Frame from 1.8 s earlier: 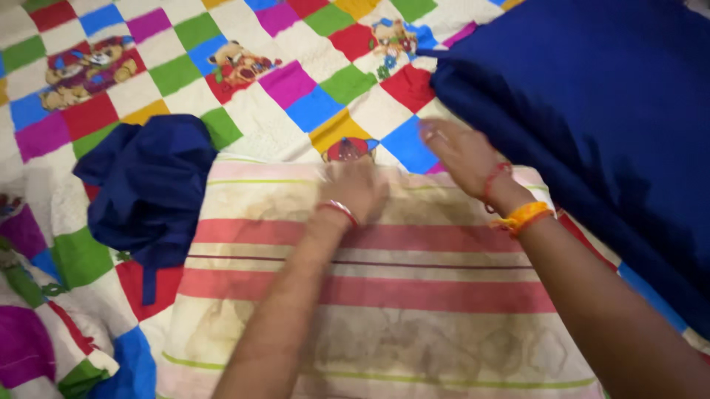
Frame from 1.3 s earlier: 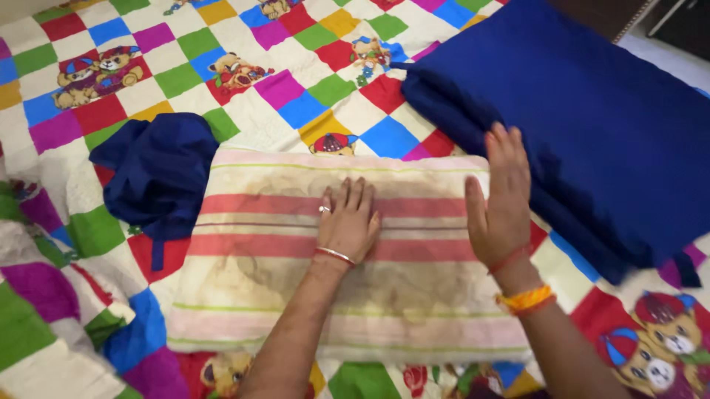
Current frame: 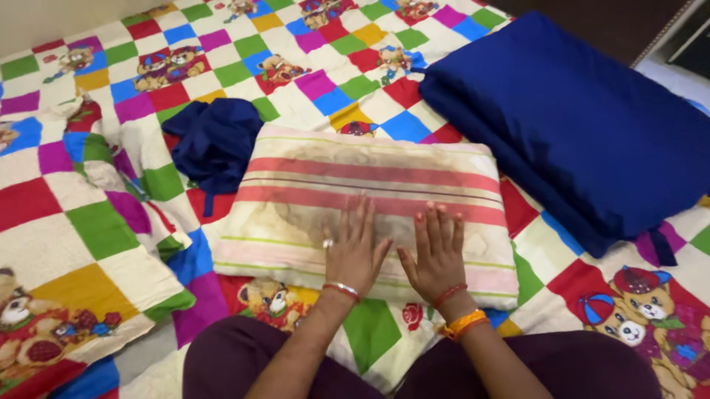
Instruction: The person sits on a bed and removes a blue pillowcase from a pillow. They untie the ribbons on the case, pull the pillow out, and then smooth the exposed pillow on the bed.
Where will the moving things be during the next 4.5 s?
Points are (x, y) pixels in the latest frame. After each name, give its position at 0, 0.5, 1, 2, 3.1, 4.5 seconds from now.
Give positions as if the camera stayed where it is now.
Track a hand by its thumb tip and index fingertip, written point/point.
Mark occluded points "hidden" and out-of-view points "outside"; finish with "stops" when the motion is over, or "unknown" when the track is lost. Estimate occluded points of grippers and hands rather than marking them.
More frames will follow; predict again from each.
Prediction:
left hand: (388, 237)/(369, 197) (319, 199)/(288, 167) (261, 171)/(229, 154) (278, 159)/(240, 135) (273, 187)/(245, 180) (458, 223)/(447, 181)
right hand: (400, 245)/(419, 208) (336, 226)/(339, 187) (278, 194)/(275, 161) (307, 144)/(316, 120) (469, 177)/(495, 169) (461, 223)/(491, 192)

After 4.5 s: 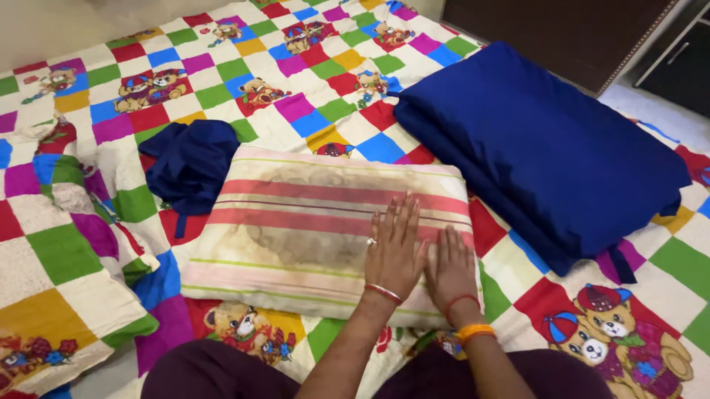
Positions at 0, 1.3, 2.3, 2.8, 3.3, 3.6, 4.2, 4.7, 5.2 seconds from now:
left hand: (425, 246)/(411, 205) (414, 222)/(397, 185) (398, 223)/(383, 193) (397, 222)/(383, 192) (401, 223)/(388, 194) (415, 247)/(401, 209) (379, 265)/(367, 227) (280, 240)/(261, 209) (232, 213)/(201, 197)
right hand: (429, 245)/(456, 215) (416, 247)/(434, 221) (397, 189)/(402, 171) (420, 178)/(436, 159) (425, 220)/(444, 191) (434, 209)/(457, 176) (404, 253)/(429, 218) (352, 257)/(371, 216) (266, 237)/(273, 192)

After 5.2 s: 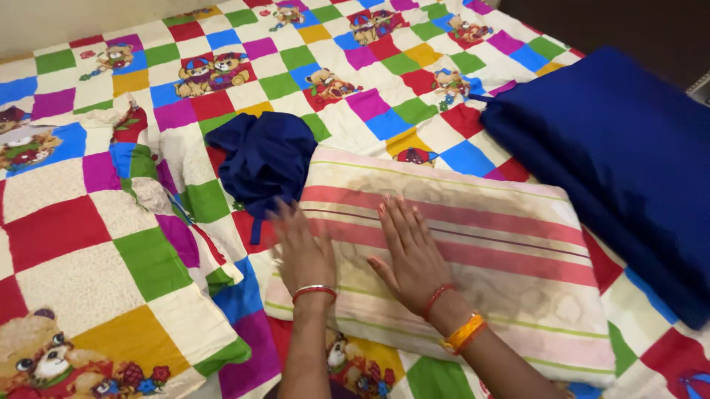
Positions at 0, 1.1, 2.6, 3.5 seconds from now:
left hand: (326, 226)/(293, 206) (342, 215)/(314, 195) (485, 310)/(481, 261) (527, 268)/(519, 259)
right hand: (373, 261)/(386, 212) (341, 157)/(355, 122) (536, 299)/(574, 262) (530, 275)/(543, 243)

